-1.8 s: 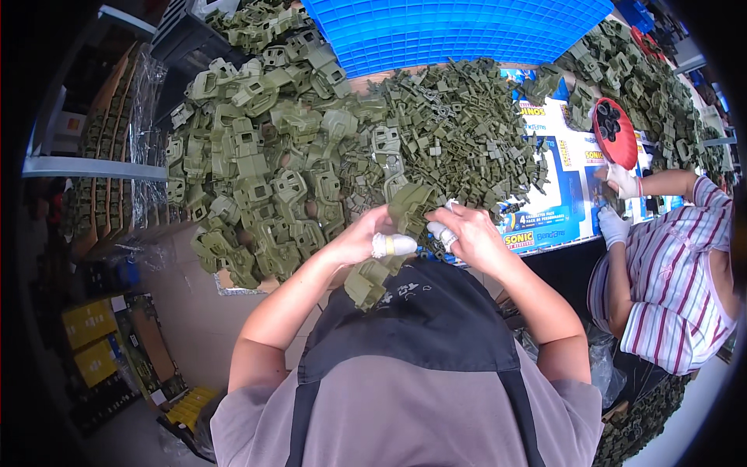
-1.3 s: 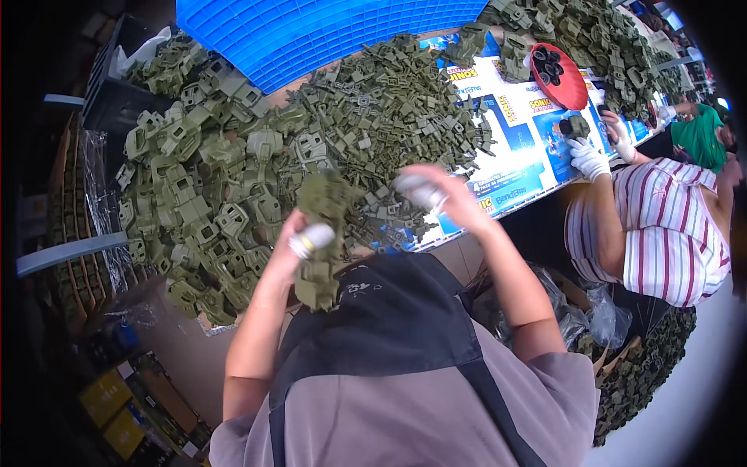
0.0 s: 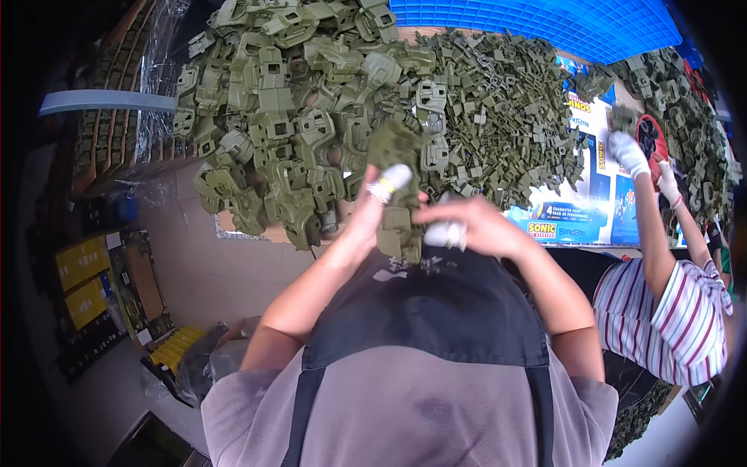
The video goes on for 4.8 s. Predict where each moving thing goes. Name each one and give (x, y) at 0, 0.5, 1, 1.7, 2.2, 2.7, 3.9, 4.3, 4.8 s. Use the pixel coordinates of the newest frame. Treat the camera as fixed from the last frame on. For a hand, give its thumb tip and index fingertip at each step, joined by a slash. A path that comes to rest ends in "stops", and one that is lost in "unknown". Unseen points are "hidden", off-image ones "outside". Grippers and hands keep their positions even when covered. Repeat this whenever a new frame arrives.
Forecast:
olive green toy vehicle chassis: (397, 189) (418, 117) (402, 176) (432, 246) (409, 244) (422, 243) (419, 227) (421, 184) (434, 234)
olive green toy truck body shell: (432, 123) (374, 146) (384, 150) (423, 238) (407, 237) (418, 239) (413, 218) (417, 177) (433, 230)
left hand: (382, 164)/(404, 166) (376, 147)/(369, 125) (399, 161)/(382, 130) (427, 239)/(444, 200) (432, 236)/(450, 204) (432, 234)/(445, 200) (407, 239)/(403, 190) (418, 212)/(390, 131) (446, 234)/(458, 178)
right hand: (432, 239)/(423, 222) (443, 173)/(447, 129) (445, 199)/(446, 153) (460, 239)/(449, 204) (455, 236)/(452, 212) (458, 235)/(444, 196) (413, 231)/(403, 181) (448, 196)/(452, 132) (470, 229)/(467, 169)

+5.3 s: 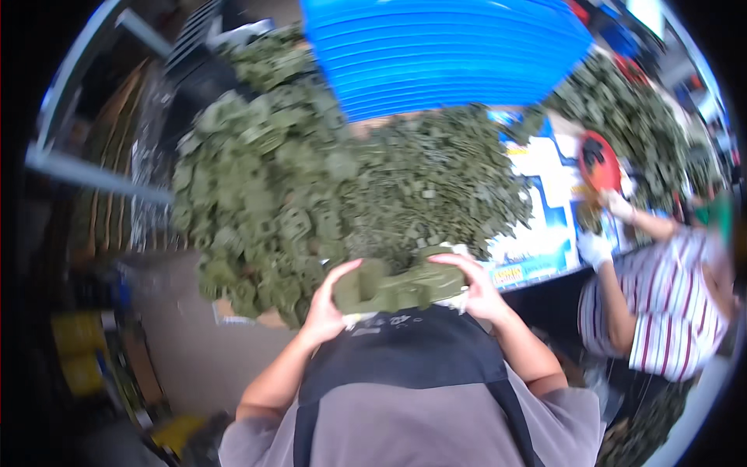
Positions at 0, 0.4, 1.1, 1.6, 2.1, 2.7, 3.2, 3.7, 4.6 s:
olive green toy vehicle chassis: (399, 292) (551, 183) (558, 154) (558, 154) (558, 154) (558, 154) (558, 154) (558, 154) hidden
olive green toy truck body shell: (399, 284) (550, 178) (558, 150) (558, 150) (558, 150) (558, 150) (558, 150) (558, 150) hidden
olive green toy vehicle chassis: hidden hidden (233, 71) (371, 191) (365, 297) (357, 281) (367, 288) (366, 298) (359, 280)
left hand: (377, 316)/(359, 262) (335, 224)/(314, 180) (239, 77)/(232, 68) (347, 241)/(338, 215) (351, 278)/(380, 260) (363, 255)/(363, 233) (382, 285)/(388, 252) (383, 304)/(387, 271) (352, 249)/(375, 254)
right hand: (440, 300)/(433, 260) (562, 204)/(560, 197) (515, 203)/(507, 185) (406, 170)/(405, 152) (384, 269)/(379, 254) (451, 244)/(451, 232) (418, 274)/(406, 263) (414, 289)/(399, 275) (473, 253)/(473, 249)

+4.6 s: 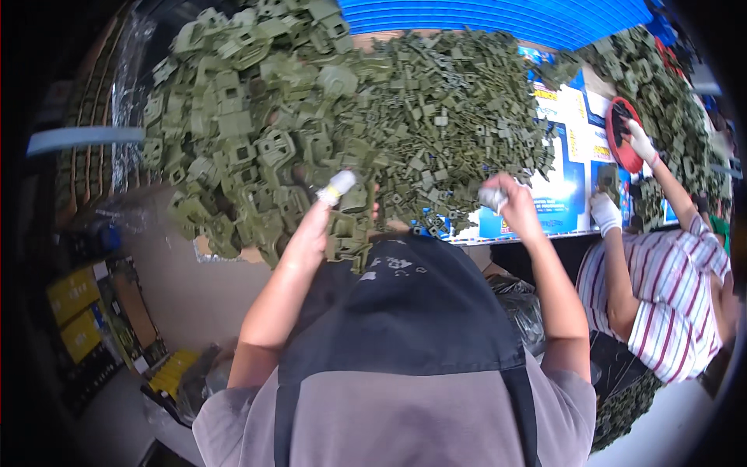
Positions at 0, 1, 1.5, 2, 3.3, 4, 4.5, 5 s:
olive green toy vehicle chassis: (351, 216) (348, 248) (326, 232) (208, 205) (381, 204) (378, 206) (394, 271) (379, 243)
olive green toy truck body shell: hidden hidden hidden hidden (368, 172) (367, 187) (388, 260) (376, 236)
left hand: (344, 179)/(371, 185) (373, 192)/(390, 195) (343, 181)/(348, 171) (227, 169)/(249, 141) (395, 185)/(352, 136) (300, 190)/(230, 155) (389, 257)/(412, 211) (356, 249)/(355, 191)
right hand: (486, 195)/(486, 189) (401, 257)/(388, 249) (393, 255)/(378, 239) unknown

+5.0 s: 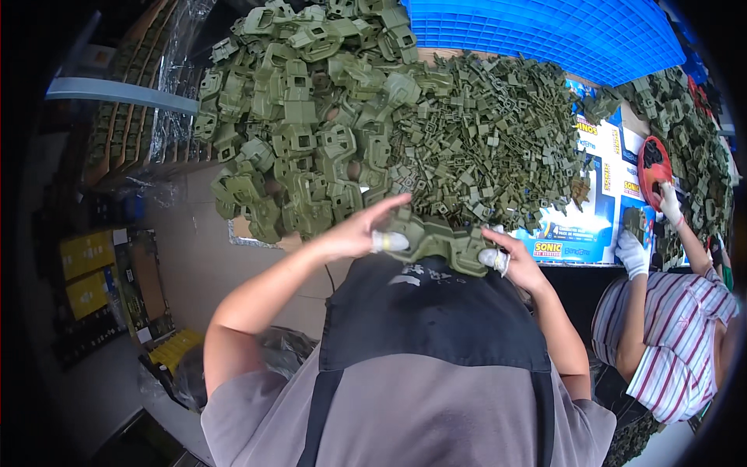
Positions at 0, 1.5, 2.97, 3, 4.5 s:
olive green toy vehicle chassis: (438, 243) (476, 231) (616, 144) stops
olive green toy truck body shell: (437, 236) (481, 223) (616, 141) stops
olive green toy truck body shell: hidden hidden (350, 168) (375, 166) (460, 149)
left hand: (406, 249)/(409, 195) (416, 253)/(420, 181) (359, 229)/(312, 192) (380, 224)/(332, 183) (447, 197)/(438, 167)
right hand: (480, 260)/(479, 230) (487, 242)/(499, 189) (422, 236)/(434, 169) (394, 248)/(415, 166) (492, 208)/(494, 191)

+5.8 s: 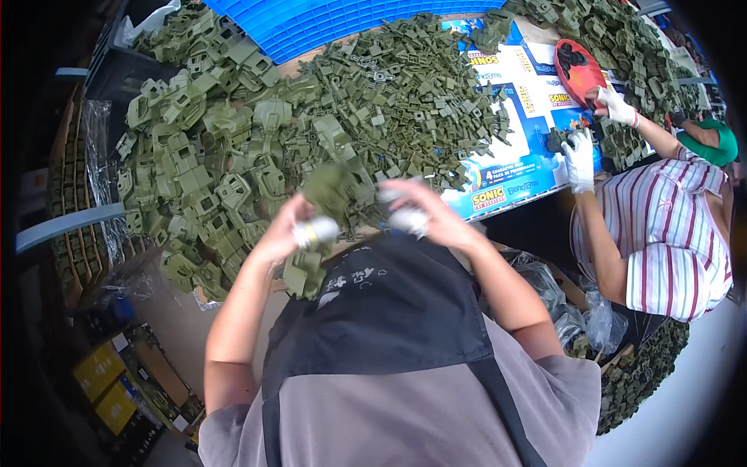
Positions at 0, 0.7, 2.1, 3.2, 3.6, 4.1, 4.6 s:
olive green toy vehicle chassis: (319, 228) (312, 220) (340, 240) (320, 165) (307, 206) (304, 212) (302, 219)
olive green toy truck body shell: (338, 146) (338, 146) (338, 146) (283, 174) (284, 192) (285, 202) (284, 210)
left hand: (323, 219)/(324, 192) (297, 199)/(321, 193) (336, 206)/(344, 199) (309, 186)/(268, 170) (299, 194)/(262, 175) (312, 211)/(273, 189) (302, 212)/(275, 195)
right hand: (397, 216)/(387, 194) (435, 200)/(441, 182) (386, 257)/(365, 259) (340, 196)/(342, 164) (329, 224)/(336, 181) (335, 240)/(338, 192) (334, 248)/(331, 199)

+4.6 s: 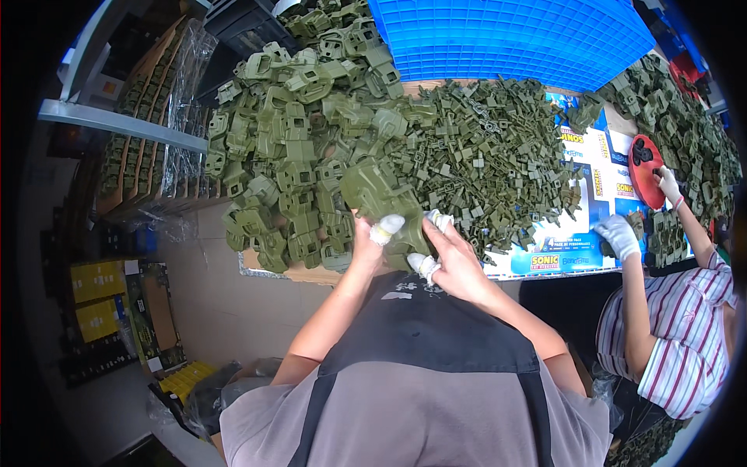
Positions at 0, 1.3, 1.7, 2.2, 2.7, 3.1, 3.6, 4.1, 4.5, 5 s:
olive green toy vehicle chassis: (394, 224) (435, 284) (436, 282) (427, 278) (437, 266) (435, 268) (445, 218) (441, 251) (455, 248) (624, 178)
olive green toy truck body shell: (385, 210) (431, 275) (432, 274) (424, 272) (435, 259) (430, 261) (439, 216) (443, 243) (457, 239) (622, 174)
left hand: (395, 219)/(372, 195) (424, 281)/(450, 247) (432, 279)/(448, 247) (429, 277)/(446, 245) (413, 273)/(414, 230) (413, 277)/(409, 234) (406, 247)/(374, 186) (430, 263)/(432, 207) (421, 265)/(398, 193) (354, 183)/(335, 152)
right hand: (418, 259)/(428, 217) (462, 281)/(450, 255) (460, 280)/(449, 256) (449, 275)/(443, 254) (480, 264)/(480, 232) (425, 267)/(403, 227) (452, 204)/(451, 158) (460, 259)/(460, 203) (496, 264)/(502, 216) (624, 187)/(620, 186)

